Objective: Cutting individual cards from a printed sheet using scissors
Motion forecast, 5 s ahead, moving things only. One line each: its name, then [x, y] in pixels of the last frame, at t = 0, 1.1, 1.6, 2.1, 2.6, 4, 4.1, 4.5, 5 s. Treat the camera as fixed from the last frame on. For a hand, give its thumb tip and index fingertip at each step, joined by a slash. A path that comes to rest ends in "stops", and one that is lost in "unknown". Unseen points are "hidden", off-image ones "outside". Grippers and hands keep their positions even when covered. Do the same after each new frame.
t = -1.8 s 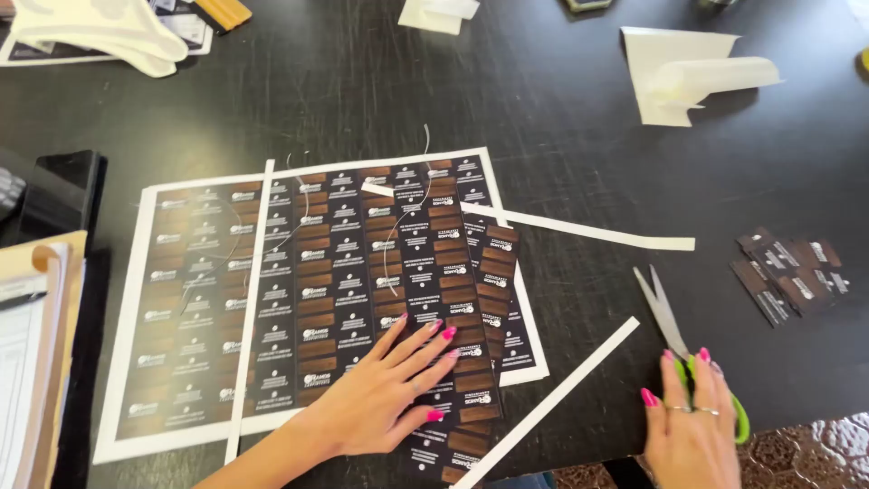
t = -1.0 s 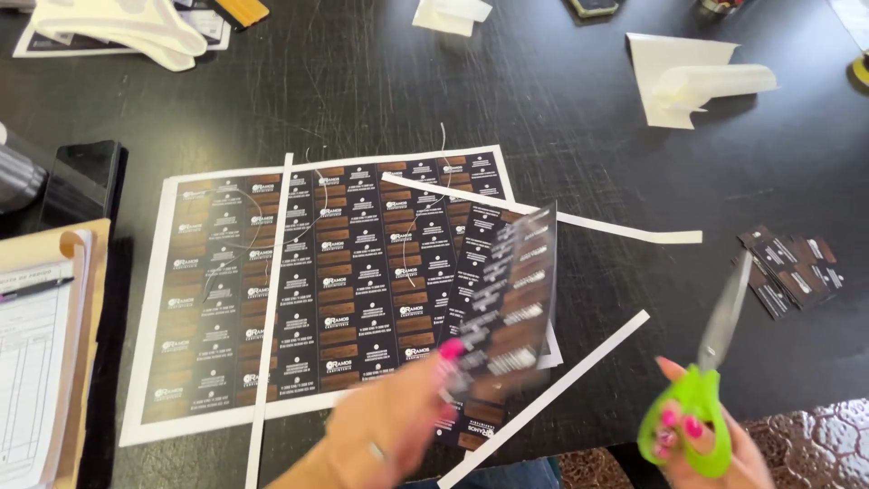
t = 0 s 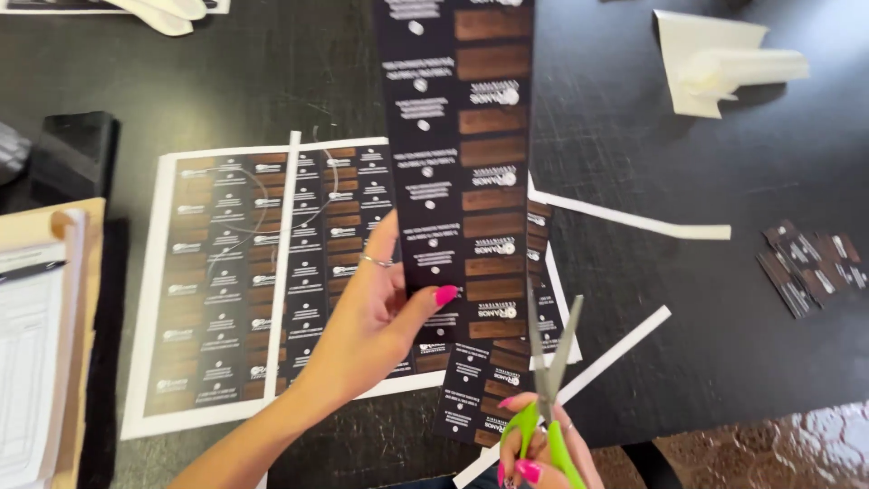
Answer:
green-handled scissors: [546, 405] [524, 398] [523, 396] [526, 393] [529, 395] [529, 385] [532, 390] [558, 386] [560, 381]
strip of dark business cards: [459, 163] [459, 175] [459, 177] [461, 180] [461, 180] [456, 155] [467, 167] [506, 186] [506, 187]
left hand: [447, 292]/[430, 201] [439, 299]/[418, 212] [435, 300]/[415, 213] [437, 305]/[425, 226] [439, 309]/[426, 234] [432, 310]/[422, 228] [441, 318]/[440, 244] [456, 341]/[464, 261] [459, 342]/[466, 264]
right hand: [513, 464]/[504, 411] [489, 448]/[488, 399] [492, 443]/[489, 398] [493, 434]/[491, 401] [494, 428]/[496, 407] [498, 415]/[495, 406] [502, 423]/[492, 406] [506, 415]/[554, 385] [520, 410]/[557, 376]

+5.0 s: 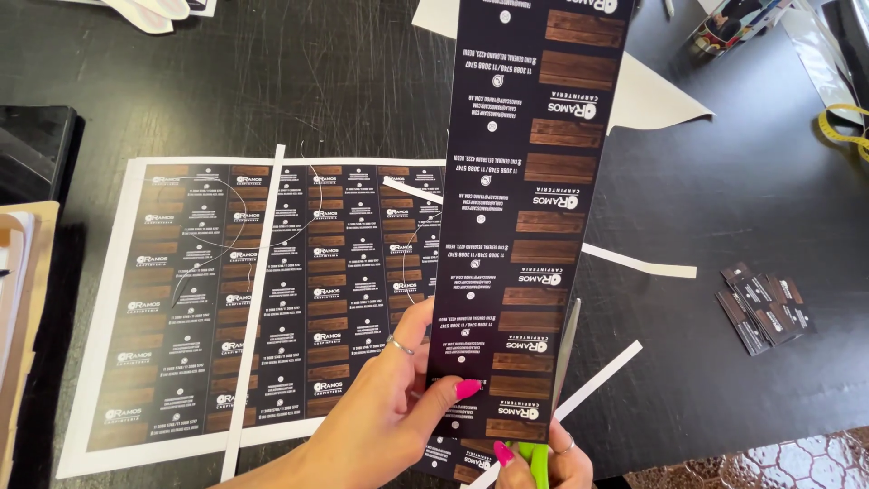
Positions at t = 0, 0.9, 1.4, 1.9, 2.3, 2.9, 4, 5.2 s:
green-handled scissors: [549, 418] [551, 410] [553, 400] [555, 390] [553, 393] [555, 388] [556, 375] [580, 378]
strip of dark business cards: [516, 228] [517, 228] [513, 258] [519, 292] [509, 299] [508, 298] [508, 301] [526, 344]
left hand: [463, 383]/[471, 302] [465, 388]/[472, 306] [491, 443]/[497, 323] [469, 369]/[490, 315] [463, 376]/[483, 323] [464, 377]/[484, 320] [466, 377]/[483, 318] [487, 405]/[508, 348]
right hand: [510, 447]/[546, 413] [501, 443]/[509, 404] unknown

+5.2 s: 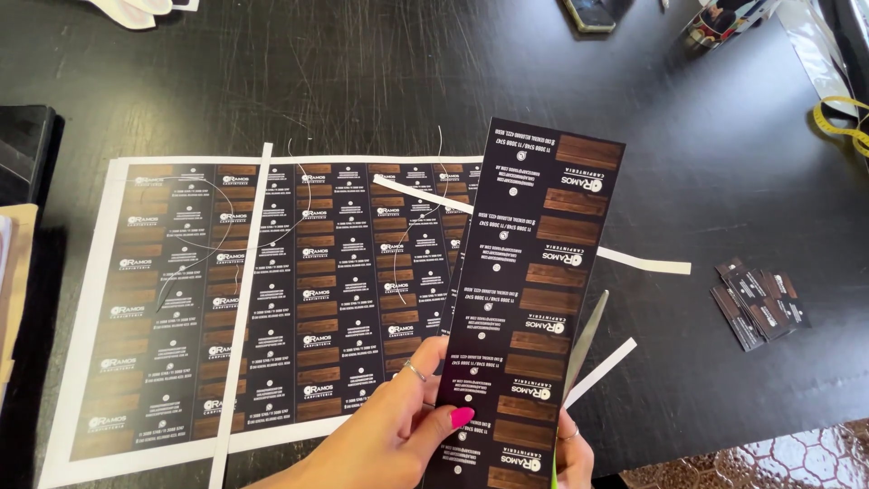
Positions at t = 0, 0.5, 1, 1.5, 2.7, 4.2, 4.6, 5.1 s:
strip of dark business cards: [513, 346] [514, 346] [514, 350] [512, 353] [499, 419] [500, 426] stops
left hand: [473, 410]/[495, 350] [472, 410]/[496, 353] [474, 414]/[496, 353] [475, 413]/[500, 351] [471, 392]/[494, 349] [469, 394]/[501, 346] [475, 402]/[505, 351] [475, 406]/[502, 352]
right hand: [533, 440]/[548, 407] [521, 430]/[530, 392] [508, 434]/[515, 394] [518, 424]/[542, 413] [524, 446]/[537, 412] [484, 410]/[529, 416] [529, 414]/[545, 383] [526, 419]/[542, 382]

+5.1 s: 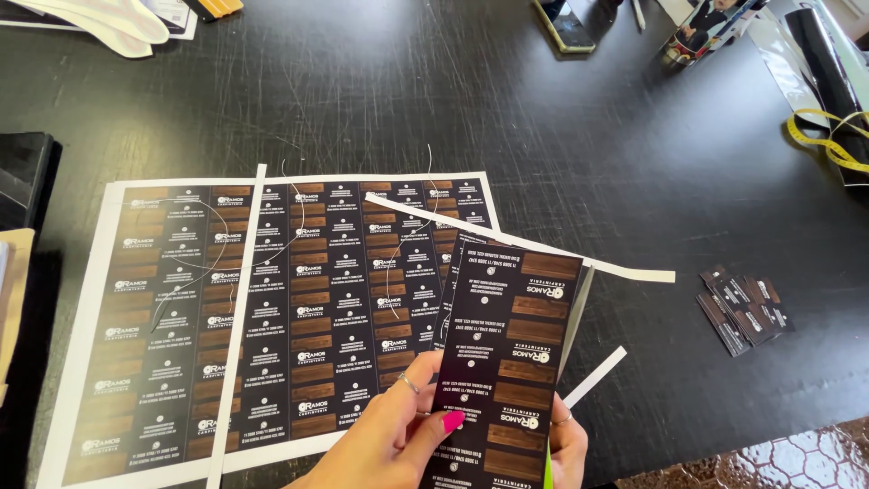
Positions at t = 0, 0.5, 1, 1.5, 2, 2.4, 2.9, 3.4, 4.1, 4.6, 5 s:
green-handled scissors: [559, 374] [559, 372] [559, 374] [557, 370] [586, 455] [542, 350] outside outside [490, 424] [587, 399] [561, 464]
strip of dark business cards: [490, 437] [491, 441] [489, 446] [489, 447] outside [470, 425] [370, 399] [148, 209] [113, 164] [312, 289] [295, 327]
left hand: [463, 414]/[488, 361] [464, 416]/[488, 362] [463, 418]/[491, 363] [462, 418]/[484, 362] outside/[506, 453] [450, 417]/[471, 361] [322, 343]/[333, 258] [126, 255]/[81, 246] [110, 260]/[67, 170] [369, 381]/[306, 453] [402, 405]/[418, 401]
right hand: [516, 427]/[532, 391] [507, 431]/[528, 394] [496, 437]/[509, 388] [493, 435]/[490, 388] outside/[520, 454] [486, 411]/[481, 370] [781, 456]/[812, 412] [522, 481]/[536, 486] [438, 445]/[508, 408] [500, 404]/[566, 370] [516, 482]/[495, 441]

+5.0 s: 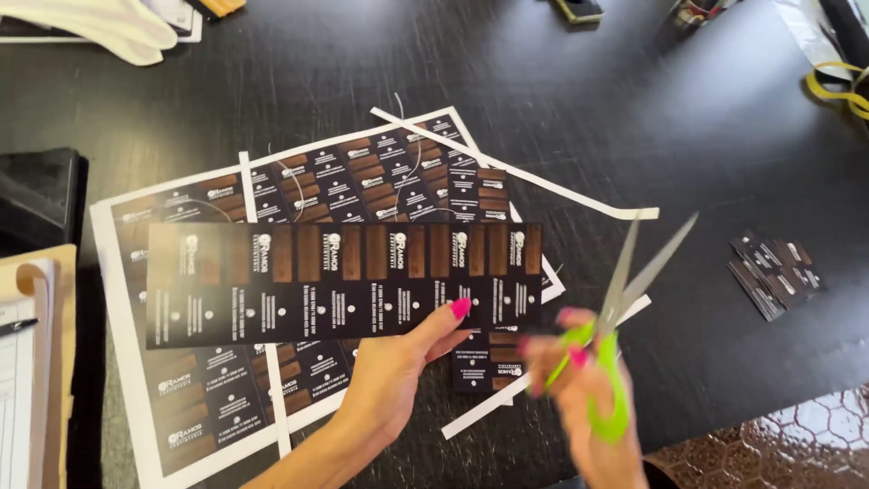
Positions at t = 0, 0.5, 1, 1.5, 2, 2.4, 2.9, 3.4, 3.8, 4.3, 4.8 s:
green-handled scissors: [603, 330] [528, 387] [645, 273] [501, 401] [493, 386] [489, 378] stops
left hand: [465, 314]/[471, 316] [455, 296]/[460, 300] [460, 312]/[466, 316] [472, 308]/[476, 316] [477, 301]/[483, 315] [455, 304]/[465, 319] [456, 303]/[456, 304] [461, 302]/[461, 315] [457, 301]/[452, 307] [458, 300]/[452, 295] [465, 303]/[458, 295]
right hand: [570, 356]/[542, 333] [485, 400]/[457, 395] [524, 303]/[496, 296] [472, 415]/[459, 389] [468, 414]/[463, 380] [456, 414]/[459, 372] [456, 412]/[459, 369] [458, 408]/[460, 372] [455, 405]/[458, 377] stops

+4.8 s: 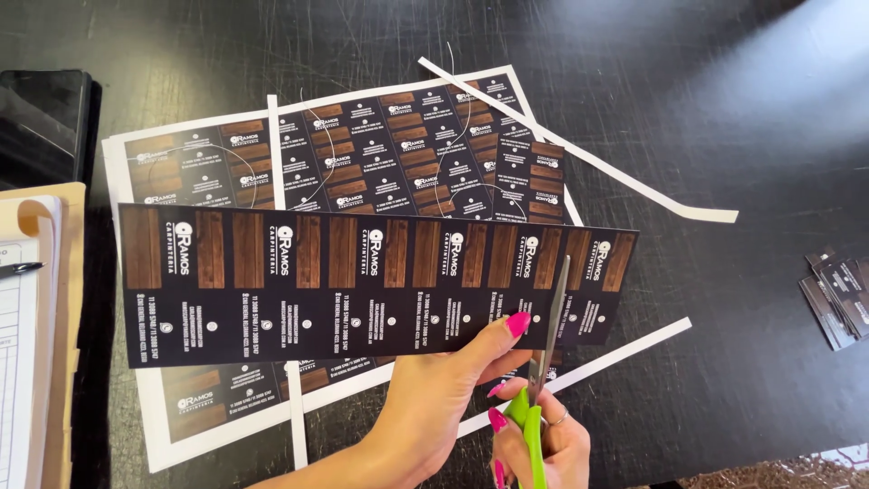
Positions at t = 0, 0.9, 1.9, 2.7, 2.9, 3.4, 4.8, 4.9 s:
green-handled scissors: [532, 391] [536, 397] [552, 393] [547, 384] [546, 387] [545, 386] [540, 396] [543, 401]
strip of dark business cards: [380, 285] [390, 287] [413, 301] [392, 291] [390, 300] [384, 299] [458, 277] [456, 281]
left hand: [534, 323]/[519, 308] [542, 335]/[528, 309] [564, 349]/[546, 318] [578, 364]/[562, 327] [591, 367]/[572, 329] [591, 373]/[575, 333] [519, 324]/[522, 353] [522, 328]/[527, 365]
right hand: [494, 417]/[502, 387] [494, 413]/[511, 380] [499, 406]/[526, 372] [532, 398]/[568, 364] [540, 399]/[579, 367] [552, 399]/[594, 368] [502, 440]/[502, 397] [503, 438]/[502, 395]

